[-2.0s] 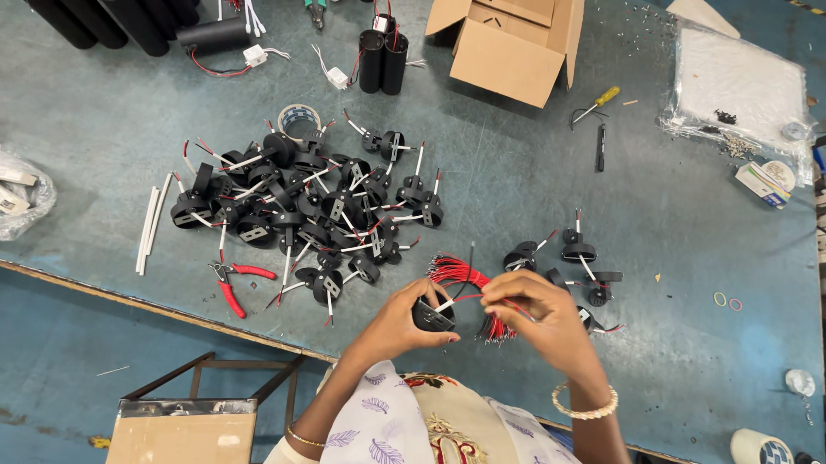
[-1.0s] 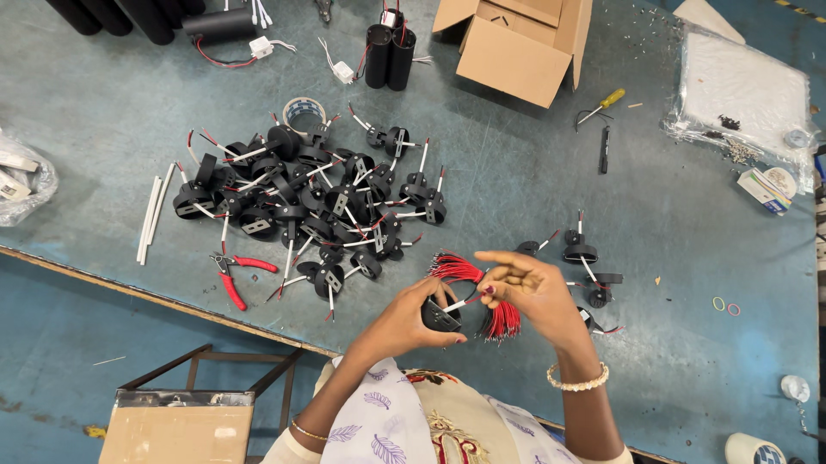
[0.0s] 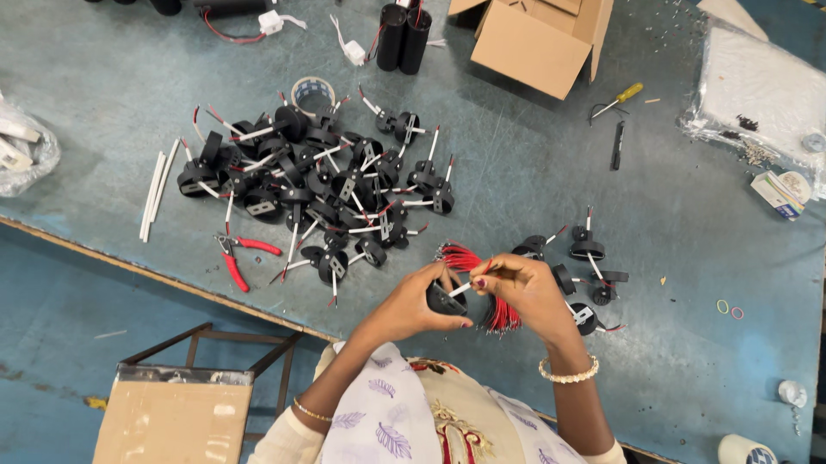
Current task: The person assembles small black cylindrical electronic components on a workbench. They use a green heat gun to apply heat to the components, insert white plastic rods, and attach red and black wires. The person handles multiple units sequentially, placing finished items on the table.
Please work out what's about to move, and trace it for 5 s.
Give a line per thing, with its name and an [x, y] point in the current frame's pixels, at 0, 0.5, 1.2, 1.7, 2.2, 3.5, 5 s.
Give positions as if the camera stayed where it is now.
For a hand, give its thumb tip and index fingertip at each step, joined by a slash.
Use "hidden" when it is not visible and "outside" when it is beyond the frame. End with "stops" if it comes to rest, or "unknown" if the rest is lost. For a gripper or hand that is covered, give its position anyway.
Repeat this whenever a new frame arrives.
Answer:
black round fixture with wires: [447, 298] [445, 290] [447, 299] [452, 299] [451, 301] [437, 296] [421, 290]
left hand: [467, 327]/[446, 294] [464, 317]/[444, 289] [466, 324]/[447, 292] [469, 329]/[449, 278] [468, 333]/[451, 272] [454, 323]/[442, 272] [411, 268]/[423, 266]
right hand: [482, 281]/[475, 274] [478, 269]/[472, 261] [459, 303]/[460, 273] [456, 295]/[454, 272] [453, 297]/[450, 275] [441, 290]/[430, 278] [425, 289]/[421, 272]

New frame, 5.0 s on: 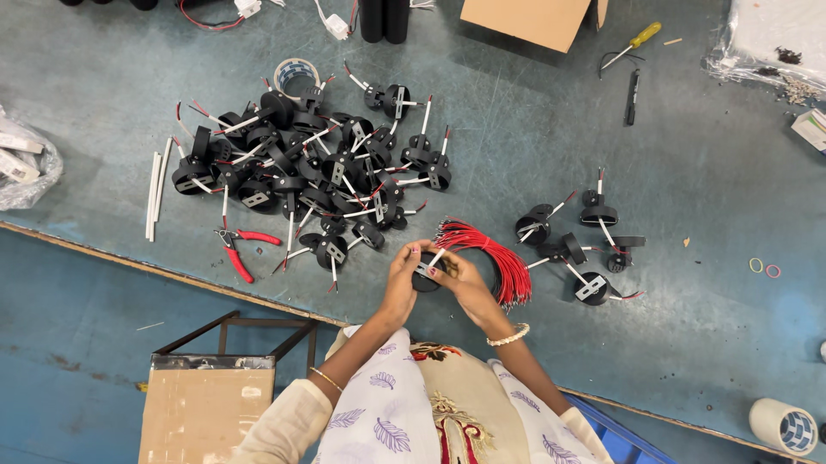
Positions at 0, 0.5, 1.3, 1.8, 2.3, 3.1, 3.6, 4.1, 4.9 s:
black round fixture with wires: [429, 271] [515, 287] [694, 354] [719, 366] [701, 350] [662, 359] stops
left hand: [416, 250]/[429, 246] [513, 293]/[509, 275] [703, 363]/[700, 340] [733, 375]/[728, 352] [705, 363]/[708, 343] [660, 368]/[671, 356] stops
right hand: [432, 270]/[427, 252] [520, 304]/[532, 267] [717, 384]/[712, 374] [745, 390]/[739, 389] outside/[818, 411] outside outside outside outside

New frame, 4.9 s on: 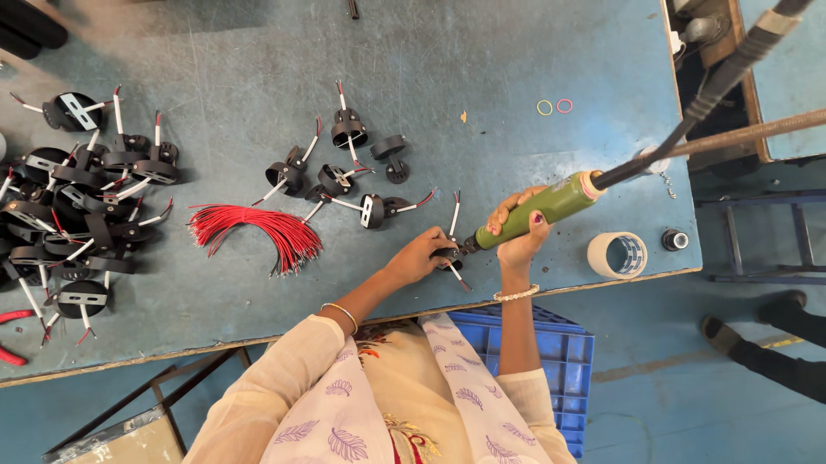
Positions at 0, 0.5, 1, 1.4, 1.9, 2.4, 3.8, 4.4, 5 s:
black round fixture with wires: [448, 255] [453, 256] [447, 252] [443, 252] [444, 253] [445, 256] [413, 264] [144, 290] [141, 273]
green electric screwdriver: [539, 210] [577, 220] [582, 247] [530, 228] [510, 214] [504, 216] [559, 262] [543, 305] [447, 293]
left hand: [448, 265]/[456, 248] [449, 270]/[447, 246] [449, 263]/[453, 245] [449, 266]/[448, 248] [449, 266]/[448, 246] [450, 269]/[449, 251] [410, 278]/[409, 260] [143, 290]/[125, 297] [292, 182]/[292, 158]
right hand: [539, 214]/[526, 201] [577, 219]/[560, 202] [585, 243]/[569, 221] [531, 224]/[520, 205] [505, 199]/[501, 195] [503, 194]/[510, 188] [602, 213]/[603, 195] [603, 241]/[612, 227] [543, 221]/[539, 216]

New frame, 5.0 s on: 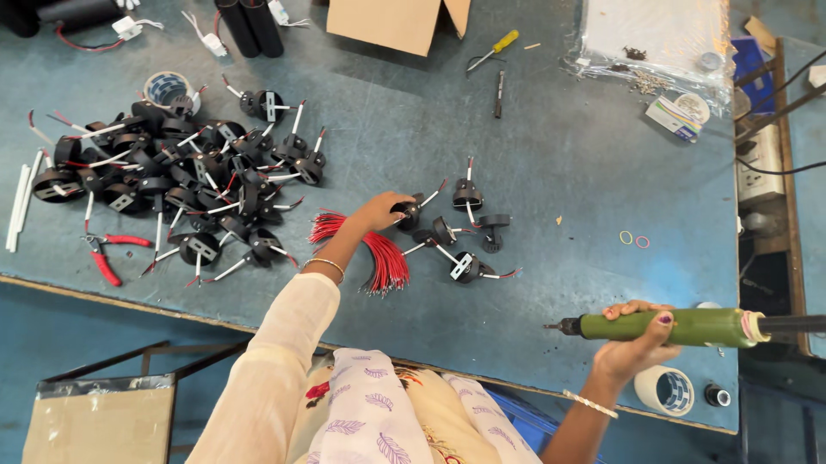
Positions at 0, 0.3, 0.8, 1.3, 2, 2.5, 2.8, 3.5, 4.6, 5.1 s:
black round fixture with wires: [408, 213] [414, 221] [444, 266] [443, 270] [437, 276] [432, 282] [429, 278] [427, 286] [511, 313] [514, 309]
green electric screwdriver: [665, 326] [719, 312] [719, 312] [719, 312] [719, 312] [719, 312] hidden hidden [735, 263] [675, 237]
left hand: [405, 218]/[413, 200] [416, 219]/[411, 211] [438, 263]/[438, 252] [435, 269]/[440, 257] [431, 270]/[437, 265] [424, 274]/[430, 270] [420, 271]/[427, 267] [433, 284]/[432, 271] [509, 328]/[530, 304] [511, 327]/[527, 302]
right hand: [667, 315]/[650, 313] [740, 374]/[777, 394] [446, 274]/[453, 265] [448, 274]/[462, 266] [443, 272]/[451, 263] [434, 275]/[441, 272] [431, 270]/[438, 272] [472, 282]/[474, 272] [672, 297]/[675, 294] [604, 281]/[605, 278]

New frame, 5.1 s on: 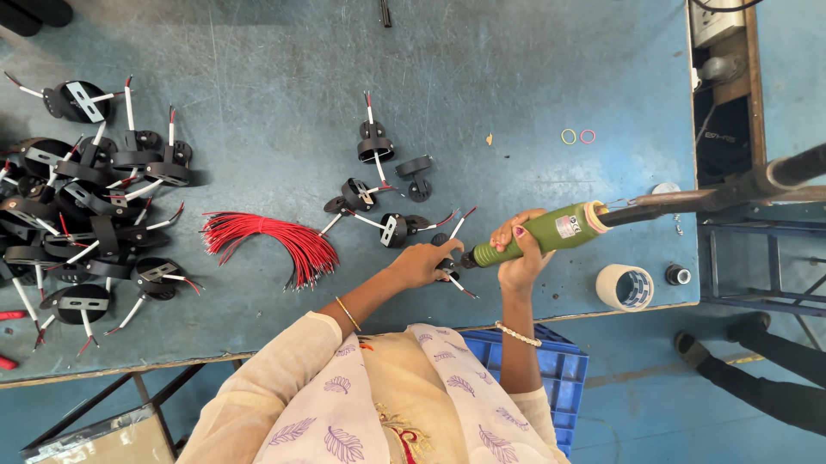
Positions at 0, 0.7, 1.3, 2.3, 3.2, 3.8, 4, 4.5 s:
green electric screwdriver: [542, 233] [547, 233] [537, 229] [609, 249] [567, 256] [575, 268] [574, 271] [562, 293]
right hand: [520, 228]/[521, 223] [525, 225]/[526, 223] [518, 217]/[523, 217] [599, 232]/[602, 232] [551, 242]/[554, 240] [561, 253]/[559, 249] [560, 256]/[560, 253] [547, 267]/[555, 269]

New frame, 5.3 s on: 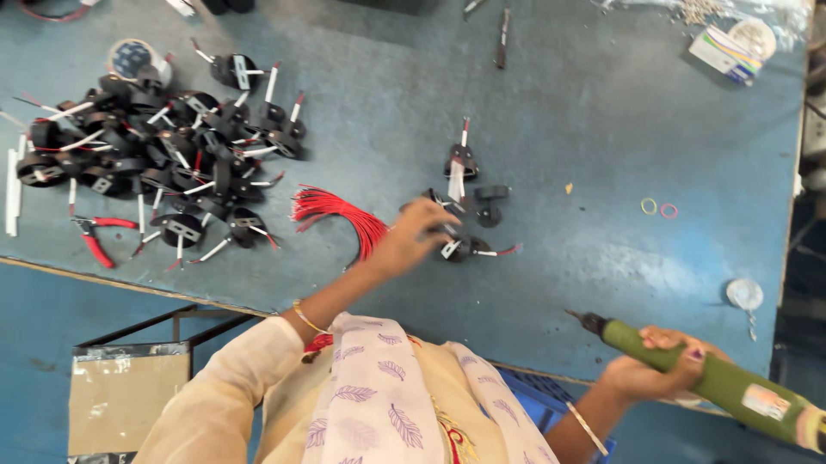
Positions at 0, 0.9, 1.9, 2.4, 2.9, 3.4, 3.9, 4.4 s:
black round fixture with wires: [443, 222] [350, 112] stops
black round fixture with wires: hidden [421, 200] [456, 250] [494, 279] [532, 288] stops
green electric screwdriver: [710, 378] [781, 351] [781, 351] [781, 351] [819, 364] [678, 325] [638, 302] [637, 295]
left hand: [441, 242]/[448, 223] [432, 213]/[426, 183] [448, 232]/[451, 234] [493, 277]/[495, 263] [526, 308]/[537, 297] [520, 304]/[527, 288] stops
right hand: [695, 349]/[705, 347] [637, 330]/[635, 345] [461, 269]/[463, 248] [500, 289]/[511, 262] [779, 330]/outside [649, 295]/[654, 296] [609, 278]/[614, 278] [605, 275]/[609, 276]

